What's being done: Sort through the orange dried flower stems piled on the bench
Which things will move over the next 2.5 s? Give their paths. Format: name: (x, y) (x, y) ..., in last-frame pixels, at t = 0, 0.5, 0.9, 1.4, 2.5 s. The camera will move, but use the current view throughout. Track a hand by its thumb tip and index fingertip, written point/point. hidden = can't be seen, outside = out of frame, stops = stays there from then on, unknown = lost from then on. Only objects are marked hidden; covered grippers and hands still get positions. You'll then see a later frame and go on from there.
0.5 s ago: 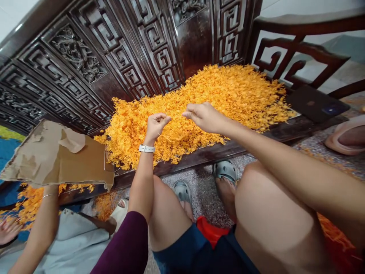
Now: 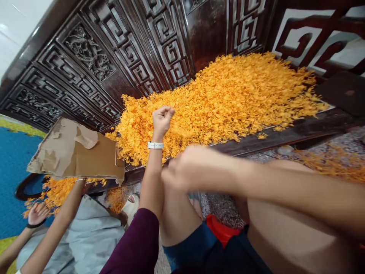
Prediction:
branched orange dried flower stem: (165, 114) (152, 120) (157, 92) (172, 95) (177, 105)
left hand: (173, 108)/(172, 115) (142, 104)/(154, 115) (151, 101)/(162, 100) (183, 102)/(186, 103) (193, 108)/(196, 114)

